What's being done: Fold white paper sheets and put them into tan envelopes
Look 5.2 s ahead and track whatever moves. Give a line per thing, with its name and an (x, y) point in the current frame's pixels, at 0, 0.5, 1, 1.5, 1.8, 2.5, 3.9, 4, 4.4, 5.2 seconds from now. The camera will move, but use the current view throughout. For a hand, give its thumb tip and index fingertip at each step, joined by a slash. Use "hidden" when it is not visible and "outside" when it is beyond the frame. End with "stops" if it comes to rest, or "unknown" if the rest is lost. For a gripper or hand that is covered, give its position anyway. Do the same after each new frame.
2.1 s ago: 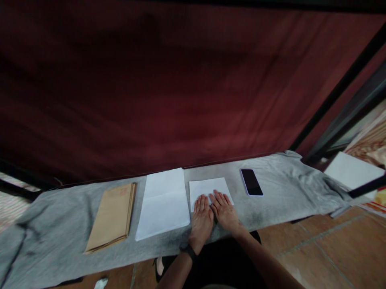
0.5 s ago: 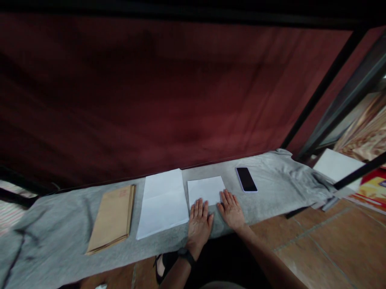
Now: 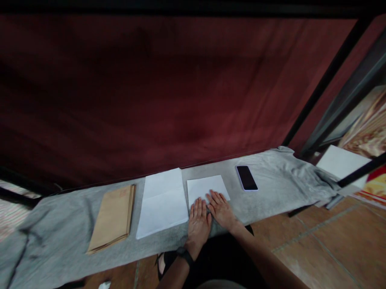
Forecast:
left hand: (207, 215)/(205, 203) (209, 213)/(208, 198) (206, 192)/(205, 183) (208, 196)/(207, 187) (209, 208)/(210, 195) (209, 216)/(206, 201) (200, 203)/(196, 195) (197, 199)/(194, 191) (193, 192)/(188, 182) (200, 211)/(198, 208)
right hand: (210, 205)/(207, 195) (219, 206)/(219, 194) (219, 206)/(219, 194) (219, 207)/(219, 194) (214, 203)/(212, 193) (222, 206)/(223, 193) (225, 213)/(223, 198) (225, 212)/(223, 198) (225, 212)/(223, 198) (220, 223)/(210, 210)

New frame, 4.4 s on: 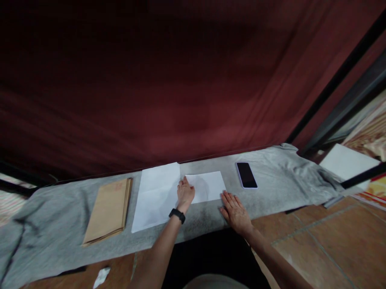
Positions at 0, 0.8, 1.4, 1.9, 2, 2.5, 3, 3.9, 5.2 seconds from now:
folded white paper sheet: (205, 187) (204, 194) (209, 205) (209, 201) (209, 199) (209, 194) stops
left hand: (190, 188)/(186, 178) (196, 208)/(194, 204) (193, 227)/(200, 209) (191, 214)/(200, 205) (192, 211)/(199, 204) (195, 200)/(193, 190) (195, 200)/(194, 190) (212, 200)/(212, 189) (207, 204)/(208, 191)
right hand: (222, 209)/(221, 195) (216, 220)/(207, 207) (230, 224)/(214, 214) (229, 216)/(219, 209) (227, 213)/(219, 209) (224, 201)/(224, 193) (223, 201)/(223, 191) (211, 205)/(209, 192) (215, 202)/(213, 191)

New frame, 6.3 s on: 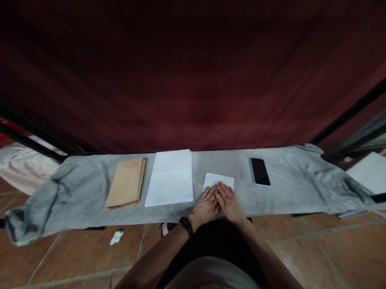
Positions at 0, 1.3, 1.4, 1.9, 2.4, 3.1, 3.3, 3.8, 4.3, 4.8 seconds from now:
left hand: (221, 207)/(222, 194) (221, 216)/(221, 196) (221, 216)/(221, 196) (216, 215)/(214, 196) (213, 200)/(217, 190) (210, 196)/(215, 189) (211, 196)/(216, 191) (209, 186)/(210, 181) (211, 187)/(209, 188) (210, 187)/(207, 188)
right hand: (219, 197)/(218, 185) (219, 203)/(217, 190) (221, 204)/(221, 190) (227, 202)/(228, 188) (220, 202)/(219, 189) (220, 202)/(220, 189) (221, 201)/(220, 188) (232, 191)/(224, 185) (233, 184)/(229, 180) (232, 180)/(228, 173)

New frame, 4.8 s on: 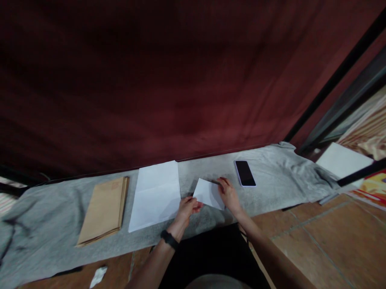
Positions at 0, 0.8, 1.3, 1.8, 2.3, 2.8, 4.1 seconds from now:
folded white paper sheet: (209, 193) (208, 193) (208, 193) (209, 193) (209, 194) (209, 193) (214, 181)
left hand: (198, 198)/(196, 199) (198, 200)/(197, 206) (216, 206)/(212, 191) (206, 202)/(202, 188) (205, 201)/(203, 188) (206, 203)/(207, 190) (203, 203)/(204, 190)
right hand: (220, 187)/(215, 180) (210, 211)/(210, 196) (213, 210)/(210, 197) (215, 211)/(215, 197) (217, 200)/(216, 191) (213, 202)/(211, 191) (224, 181)/(221, 179)

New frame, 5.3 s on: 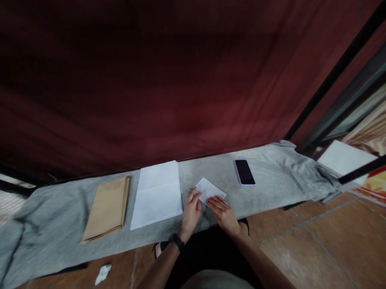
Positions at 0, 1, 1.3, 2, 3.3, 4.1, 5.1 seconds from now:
left hand: (197, 202)/(202, 194) (208, 205)/(208, 193) (208, 206)/(208, 193) (202, 215)/(199, 200) (203, 202)/(202, 189) (214, 212)/(214, 198) (214, 217)/(209, 198)
right hand: (214, 210)/(204, 203) (223, 201)/(215, 199) (218, 205)/(210, 196) (215, 211)/(216, 196) (212, 198)/(212, 186) (217, 198)/(217, 185) (212, 207)/(210, 193)

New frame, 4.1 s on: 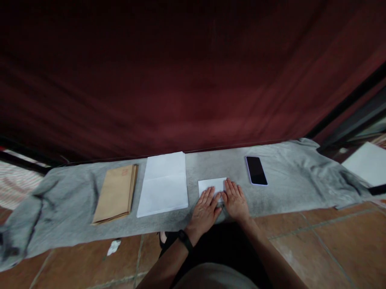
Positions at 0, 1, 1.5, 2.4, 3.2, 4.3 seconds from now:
left hand: (221, 209)/(221, 194) (220, 214)/(216, 194) (212, 215)/(207, 195) (213, 198)/(211, 183) (209, 197)/(206, 183) (212, 208)/(213, 193)
right hand: (224, 194)/(225, 181) (218, 203)/(217, 189) (226, 204)/(226, 189) (224, 200)/(224, 187) (220, 195)/(222, 181) (217, 198)/(217, 184)

